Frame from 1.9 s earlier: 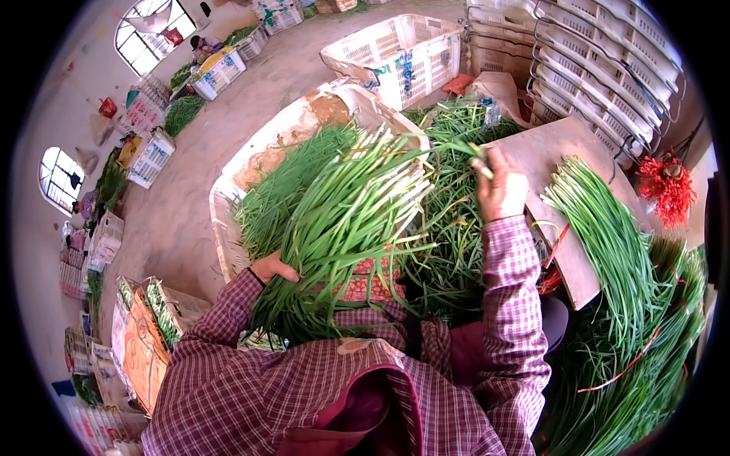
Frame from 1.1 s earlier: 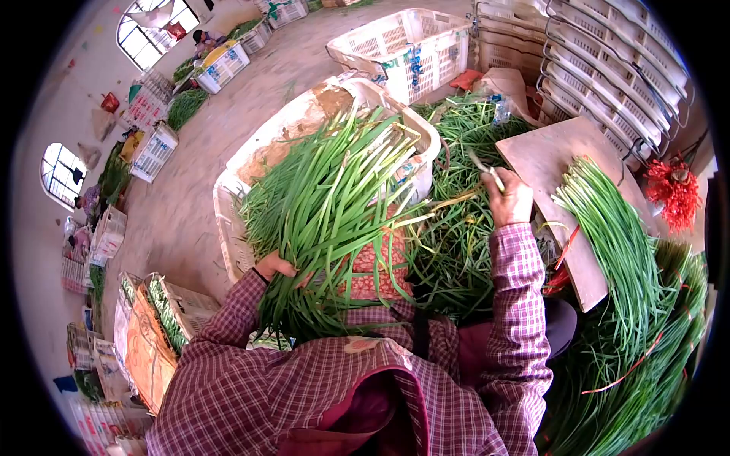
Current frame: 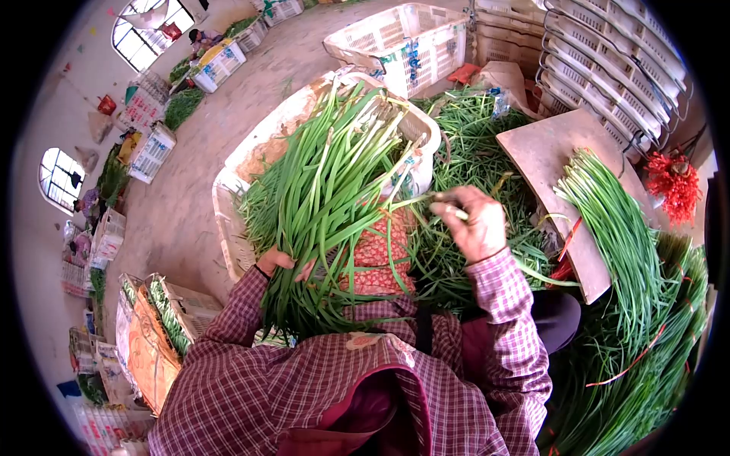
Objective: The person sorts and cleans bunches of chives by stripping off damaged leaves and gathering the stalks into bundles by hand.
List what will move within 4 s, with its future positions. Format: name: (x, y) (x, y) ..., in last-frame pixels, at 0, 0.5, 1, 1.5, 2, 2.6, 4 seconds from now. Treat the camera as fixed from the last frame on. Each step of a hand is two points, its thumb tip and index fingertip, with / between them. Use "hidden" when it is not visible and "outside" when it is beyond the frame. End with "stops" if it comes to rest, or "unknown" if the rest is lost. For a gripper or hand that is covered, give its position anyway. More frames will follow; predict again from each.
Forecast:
large bunch of chives: (323, 192) (324, 185) (324, 185) (323, 189) (332, 205) (352, 213) (364, 245)
small handful of chive stalks: (459, 213) (383, 255) (497, 208) (494, 193) (471, 178) (483, 163) (442, 233)
left hand: (287, 269)/(311, 255) (293, 263)/(318, 251) (287, 260)/(316, 249) (277, 272)/(308, 246) (277, 278)/(304, 248) (285, 281)/(312, 246) (347, 268)/(350, 230)
right hand: (437, 209)/(443, 198) (363, 254)/(367, 250) (468, 205)/(471, 199) (476, 197)/(479, 189) (438, 177)/(428, 178) (449, 174)/(449, 169) (422, 233)/(407, 216)

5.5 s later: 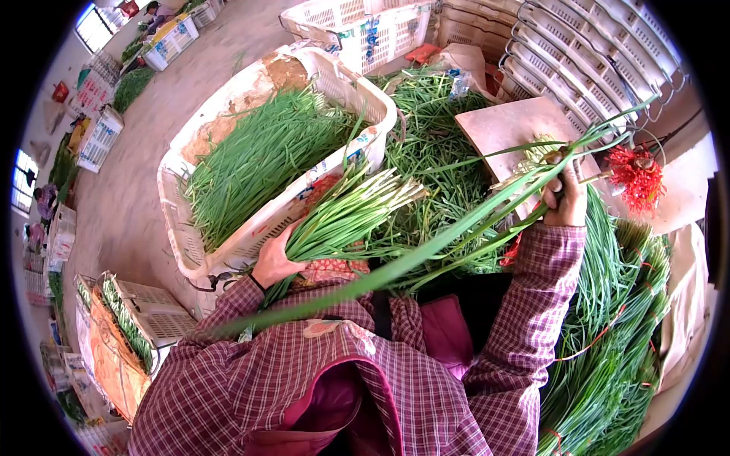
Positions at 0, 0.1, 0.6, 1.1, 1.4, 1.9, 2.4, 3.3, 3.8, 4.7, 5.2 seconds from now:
large bunch of chives: (340, 220) (339, 217) (333, 228) (331, 230) (335, 227) (328, 232) (334, 229) (335, 235) (343, 231) (338, 231) (316, 216)
small handful of chive stalks: (536, 182) (533, 182) (390, 222) (402, 202) (519, 182) (379, 235) (499, 184) (393, 209) (535, 189) (493, 180) (550, 227)
left hand: (311, 261)/(303, 217) (312, 262)/(304, 218) (309, 263)/(304, 218) (306, 265)/(303, 217) (305, 264)/(304, 219) (306, 265)/(304, 218) (306, 264)/(304, 219) (317, 264)/(310, 223) (311, 262)/(308, 226) (308, 267)/(300, 227) (277, 268)/(277, 225)
right hand: (566, 158)/(562, 151) (543, 166)/(541, 163) (383, 216)/(376, 200) (381, 192)/(384, 191) (504, 179)/(511, 175) (357, 229)/(354, 222) (498, 180)/(500, 178) (384, 212)/(393, 208) (523, 180)/(535, 176) (493, 170)/(502, 175) (585, 184)/(576, 179)

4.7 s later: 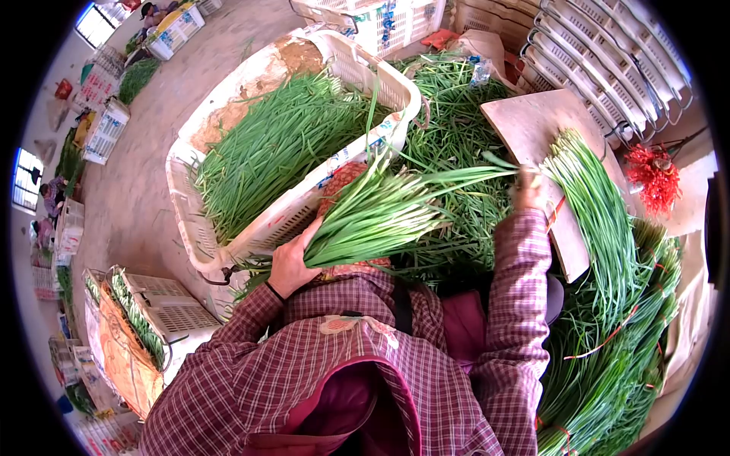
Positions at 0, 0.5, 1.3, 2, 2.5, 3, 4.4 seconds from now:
large bunch of chives: (360, 223) (337, 207) (321, 146) (322, 132) (319, 123) (358, 144) (351, 151)
small handful of chive stalks: (519, 173) (579, 228) (444, 262) (473, 221) (469, 195) (394, 210) (426, 201)
left hand: (328, 261)/(321, 219) (296, 263)/(295, 217) (292, 215)/(319, 190) (294, 209)/(321, 183) (290, 203)/(322, 163) (327, 222)/(351, 192) (326, 230)/(349, 190)
right hand: (520, 164)/(528, 168) (615, 187)/(605, 180) (475, 233)/(469, 237) (471, 204)/(467, 208) (449, 198)/(447, 204) (360, 205)/(362, 218) (393, 195)/(397, 179)

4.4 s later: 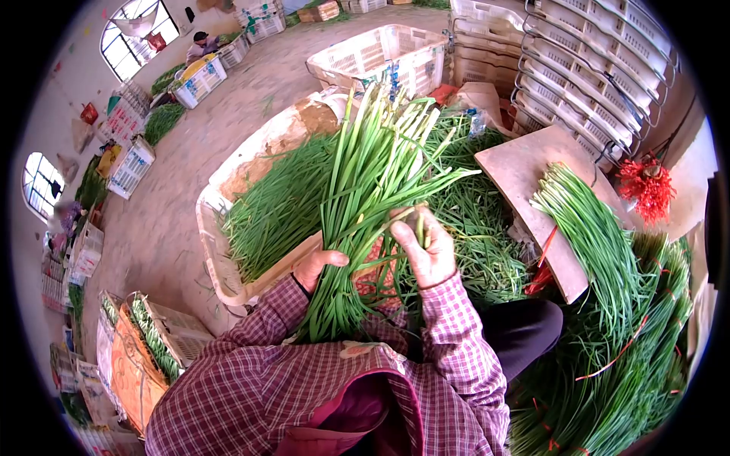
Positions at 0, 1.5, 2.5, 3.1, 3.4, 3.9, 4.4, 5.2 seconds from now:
large bunch of chives: (363, 199) (347, 206) (350, 236) (352, 237) (355, 237) (350, 232) (349, 220) (329, 201)
small handful of chive stalks: (419, 231) (504, 188) (543, 206) (521, 192) (459, 208) (521, 197) (477, 205) (591, 213)
left hand: (343, 261)/(362, 232) (320, 268)/(340, 247) (314, 289)/(325, 243) (316, 288)/(327, 246) (319, 288)/(329, 243) (316, 287)/(330, 249) (315, 273)/(333, 254) (308, 248)/(328, 246)
right hand: (393, 228)/(396, 216) (485, 183)/(492, 173) (537, 207)/(546, 202) (514, 191)/(526, 186) (437, 211)/(467, 195) (520, 200)/(528, 195) (462, 202)/(466, 199) (641, 187)/(633, 178)

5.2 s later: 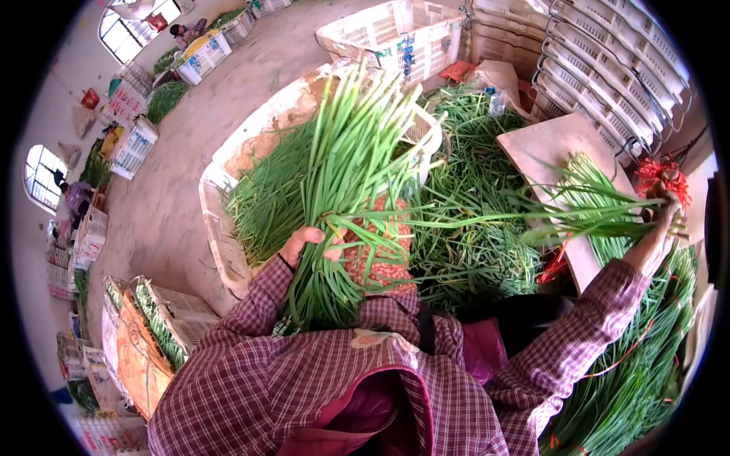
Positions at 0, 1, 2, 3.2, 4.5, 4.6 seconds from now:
large bunch of chives: (342, 182) (333, 172) (323, 169) (370, 177) (455, 246) (456, 242)
small handful of chive stalks: (622, 217) (509, 222) (404, 264) (452, 204) hidden hidden
left hand: (319, 234)/(341, 231) (316, 225)/(342, 214) (304, 219)/(318, 221) (330, 259)/(352, 253) (375, 212)/(397, 189) (389, 193)/(412, 173)
right hand: (673, 200)/(665, 187) (555, 182)/(540, 182) (409, 275)/(411, 259) (467, 153)/(440, 158) (530, 225)/(487, 179) (533, 226)/(488, 169)

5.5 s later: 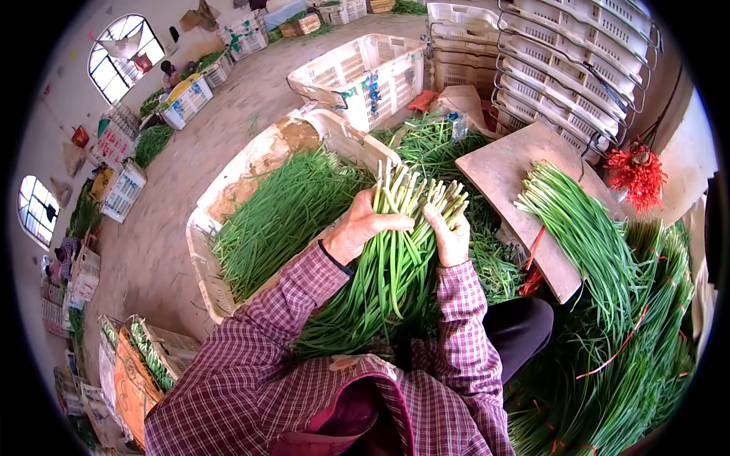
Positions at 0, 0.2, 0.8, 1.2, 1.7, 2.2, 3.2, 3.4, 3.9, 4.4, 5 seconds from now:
large bunch of chives: (394, 253) (392, 260) (262, 226) (383, 273) (419, 282) (431, 287) (417, 287) (403, 280) (412, 286) (408, 285) (417, 286)
left hand: (408, 224)/(415, 198) (411, 224)/(418, 202) (201, 126)/(211, 107) (404, 230)/(407, 184) (425, 253)/(418, 227) (428, 260)/(428, 234) (443, 268)/(449, 254) (430, 258)/(437, 244) (441, 264)/(444, 242) (435, 268)/(443, 241) (437, 266)/(439, 248)
right hand: (425, 210)/(430, 192) (418, 207)/(422, 188) (587, 211)/(590, 202) (424, 215)/(436, 198) (444, 221)/(448, 218) (446, 232)/(473, 217) (468, 226)/(472, 229) (475, 228)/(477, 221) (445, 229)/(450, 223) (446, 229)/(457, 221) (475, 224)/(480, 224)

